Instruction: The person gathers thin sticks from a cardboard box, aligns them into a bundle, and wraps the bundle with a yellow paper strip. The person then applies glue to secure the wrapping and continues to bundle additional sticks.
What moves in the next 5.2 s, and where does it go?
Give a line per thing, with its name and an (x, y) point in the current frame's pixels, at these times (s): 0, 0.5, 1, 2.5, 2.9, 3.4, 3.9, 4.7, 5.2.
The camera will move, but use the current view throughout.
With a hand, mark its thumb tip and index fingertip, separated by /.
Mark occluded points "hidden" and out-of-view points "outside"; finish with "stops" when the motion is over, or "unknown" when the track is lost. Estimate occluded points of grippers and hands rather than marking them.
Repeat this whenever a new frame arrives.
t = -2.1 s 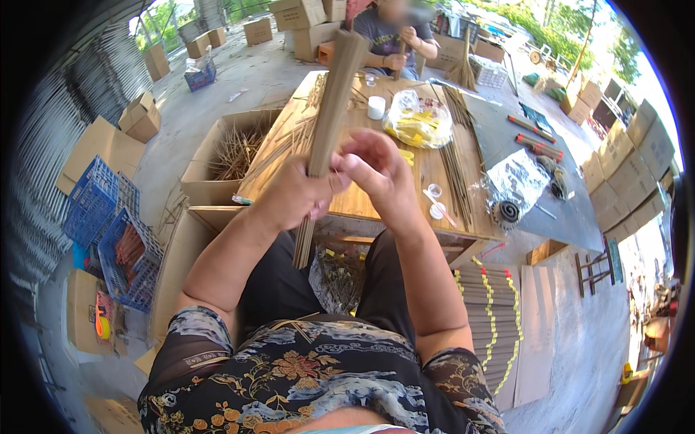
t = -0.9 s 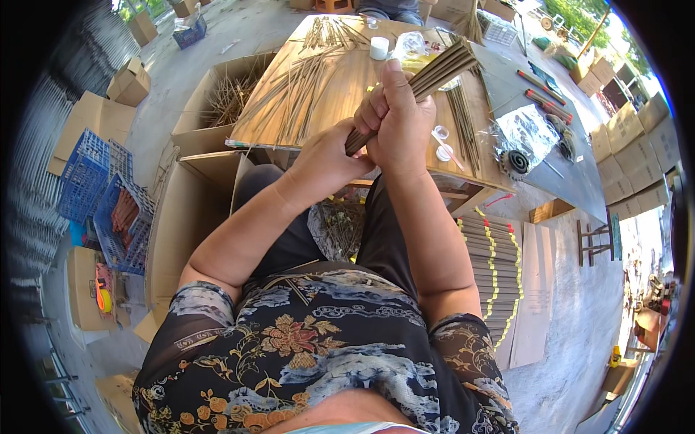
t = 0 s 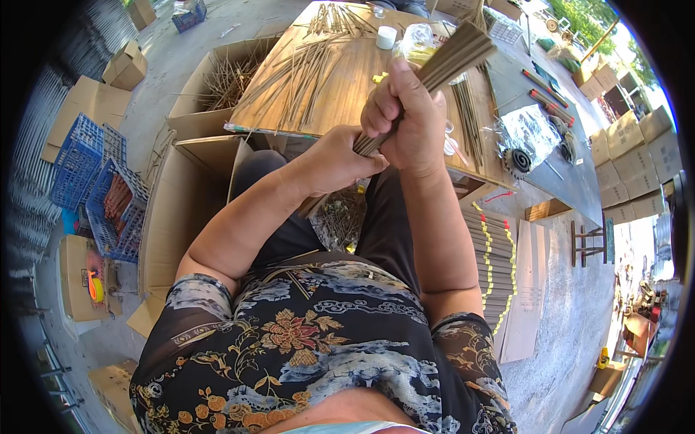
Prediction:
bundle of thin brown sticks: (388, 123) (380, 126) (349, 137) (302, 112) (302, 104) (306, 103) (309, 112) (314, 126) (318, 124)
yellow paper strip: hidden hidden hidden (388, 108) (385, 107) (382, 110) (342, 106) (304, 143) (309, 140)
left hand: (380, 167)/(377, 162) (368, 161)/(364, 149) (329, 146)/(342, 171) (287, 116)/(300, 138) (289, 108)/(300, 130) (294, 106)/(301, 130) (297, 112)/(308, 138) (296, 129)/(312, 154) (300, 129)/(321, 159)
right hand: (397, 62)/(402, 94) (390, 69)/(395, 101) (363, 75)/(366, 104) (387, 113)/(388, 112) (393, 108)/(391, 110) (386, 113)/(386, 112) (348, 102)/(341, 99) (309, 145)/(319, 152) (311, 144)/(322, 152)

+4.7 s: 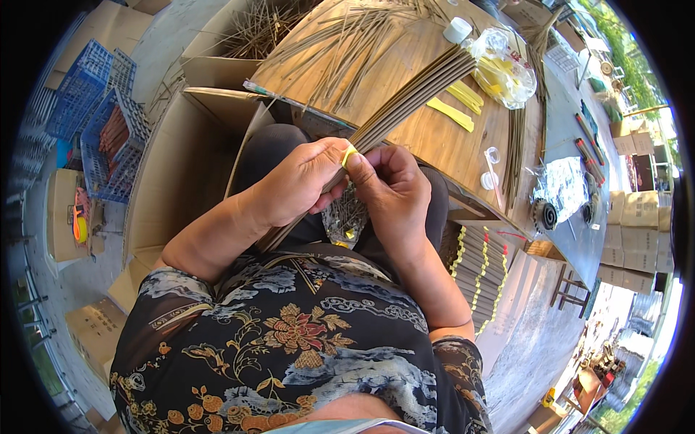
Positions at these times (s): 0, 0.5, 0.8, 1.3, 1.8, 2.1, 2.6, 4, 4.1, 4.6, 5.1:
bundle of thin brown sticks: (367, 137) (373, 137) (374, 136) (379, 134) (380, 127) (392, 121) (417, 151) (404, 138) (405, 139) (401, 126) (418, 133)
yellow paper strip: (349, 155) (356, 154) (357, 156) (360, 158) (363, 149) (360, 115) (374, 136) (389, 161) (392, 163) (389, 151) (363, 122)
left hand: (343, 137)/(354, 170) (350, 140)/(363, 180) (348, 137)/(358, 173) (354, 137)/(357, 173) (356, 133)/(367, 159) (371, 143)/(369, 117) (383, 174)/(408, 137) (382, 146)/(387, 144) (380, 147)/(386, 148) (380, 148)/(385, 117) (391, 163)/(405, 120)
right hand: (354, 160)/(363, 170) (358, 162)/(367, 172) (360, 163)/(371, 170) (369, 163)/(372, 168) (375, 149)/(393, 150) (377, 155)/(374, 154) (396, 186)/(382, 167) (381, 177)/(392, 178) (386, 178)/(395, 182) (392, 158)/(398, 158) (396, 174)/(387, 162)

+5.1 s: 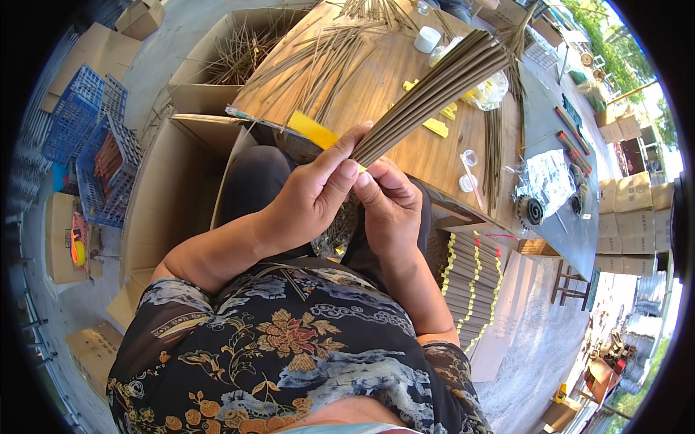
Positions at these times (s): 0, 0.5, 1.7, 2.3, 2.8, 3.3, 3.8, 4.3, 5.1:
bundle of thin brown sticks: (377, 141) (392, 161) (385, 170) (380, 172) (382, 173) (379, 159) (377, 158) (378, 159) (372, 161)
yellow paper strip: (325, 137) (349, 161) (336, 173) (347, 188) (358, 199) (364, 183) (362, 179) (358, 173) (355, 174)
left hand: (353, 171)/(365, 131) (362, 185)/(362, 110) (359, 182)/(362, 200) (354, 191)/(360, 171) (349, 196)/(365, 165) (346, 177)/(359, 152) (347, 178)/(358, 152) (347, 187)/(362, 154) (357, 172)/(357, 192)
right hand: (359, 181)/(351, 172) (373, 197)/(356, 166) (368, 175)/(364, 172) (364, 172)/(364, 172) (369, 171)/(368, 174) (371, 159)/(370, 174) (359, 179)/(366, 169) (359, 181)/(363, 168) (363, 183)/(371, 153)

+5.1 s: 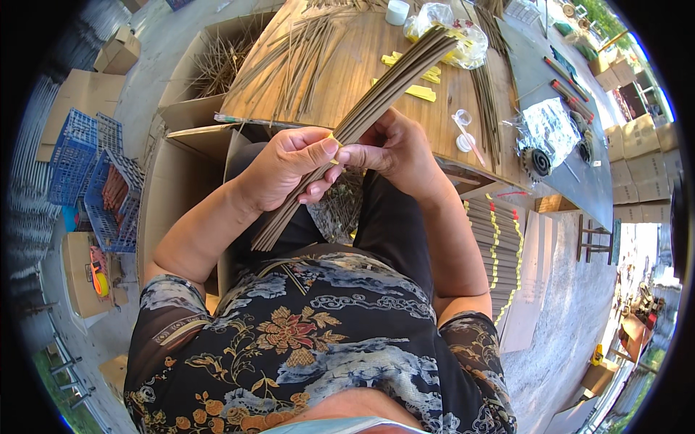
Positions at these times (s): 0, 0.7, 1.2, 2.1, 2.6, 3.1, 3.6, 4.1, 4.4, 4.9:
bundle of thin brown sticks: (350, 130) (379, 138) (384, 142) (384, 143) (384, 145) (360, 125) (346, 114) stops
yellow paper strip: (336, 146) (352, 150) (359, 161) (363, 163) (365, 154) (346, 153) (337, 137) (339, 137) (340, 131) (343, 133)
left hand: (335, 143)/(341, 163) (359, 164)/(355, 161) (364, 166)/(363, 175) (362, 159)/(373, 165) (366, 161)/(372, 162) (337, 131)/(355, 157) (329, 117)/(351, 134) (332, 122)/(351, 133) (326, 121)/(339, 124) (329, 122)/(343, 120)
right hand: (345, 152)/(351, 124) (407, 76)/(404, 114) (423, 79)/(417, 117) (424, 80)/(416, 118) (419, 81)/(411, 115) (382, 98)/(364, 75) (352, 130)/(340, 105) (352, 131)/(354, 77) (342, 140)/(338, 99) (342, 140)/(334, 111)

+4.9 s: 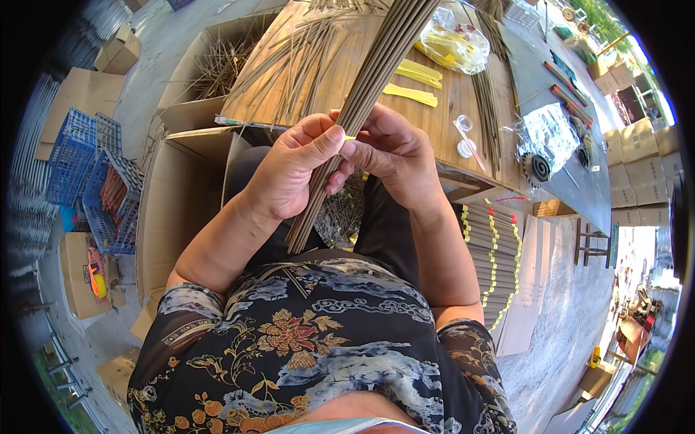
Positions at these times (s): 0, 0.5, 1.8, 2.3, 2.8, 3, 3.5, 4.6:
bundle of thin brown sticks: (350, 122) (355, 125) (373, 106) (369, 101) (374, 105) (373, 104) (368, 100) (361, 80)
yellow paper strip: (347, 140) (348, 144) (364, 126) (361, 119) (367, 125) (368, 124) (363, 121) (358, 98)
flat glue spatula: (469, 145) (469, 145) (465, 146) (480, 144) (481, 154) (479, 154) (478, 149) (445, 133)
left hand: (334, 129)/(347, 126) (333, 128)/(359, 144) (353, 115)/(370, 116) (351, 103)/(369, 119) (360, 112)/(369, 119) (361, 113)/(367, 118) (355, 110)/(364, 113) (339, 83)/(372, 98)
right hand: (346, 147)/(338, 117) (355, 149)/(346, 115) (471, 161)/(478, 161) (496, 165)/(494, 163) (493, 164)/(490, 164) (490, 162)/(488, 160) (487, 156)/(485, 154) (478, 154)/(472, 150)

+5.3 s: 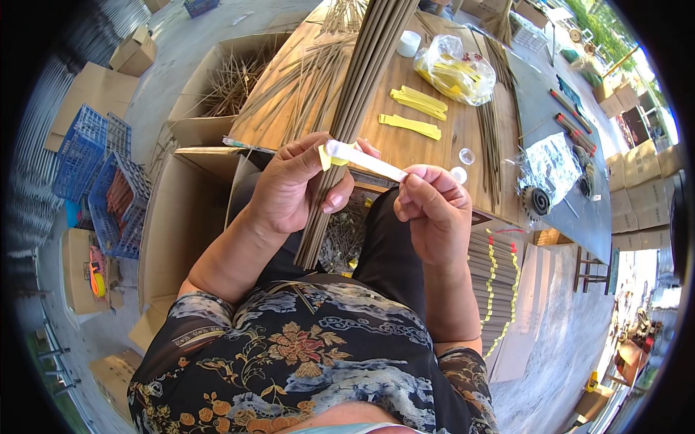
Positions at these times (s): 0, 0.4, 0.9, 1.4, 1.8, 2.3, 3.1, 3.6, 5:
bundle of thin brown sticks: (343, 130) (340, 130) (333, 124) (333, 123) (333, 117) (357, 118) (381, 143) (362, 158) (321, 111)
yellow paper strip: (332, 156) (333, 152) (329, 149) (330, 146) (331, 140) (353, 139) (373, 166) (353, 184) (324, 139)
flat glue spatula: (370, 163) (361, 168) (378, 162) (381, 171) (423, 157) (459, 168) (460, 174) stops
left hand: (317, 141)/(358, 147) (312, 143)/(353, 148) (309, 136)/(350, 145) (306, 131)/(351, 143) (306, 125)/(347, 137) (335, 124)/(363, 141) (360, 162)/(378, 161) (331, 167)/(369, 182) (293, 125)/(315, 90)
right hand: (418, 179)/(409, 175) (411, 182)/(401, 178) (428, 187)/(422, 175) (424, 199)/(424, 185) (457, 190)/(454, 177) (463, 186)/(467, 179) (356, 181)/(356, 149) (352, 196)/(341, 174) (317, 184)/(311, 159)

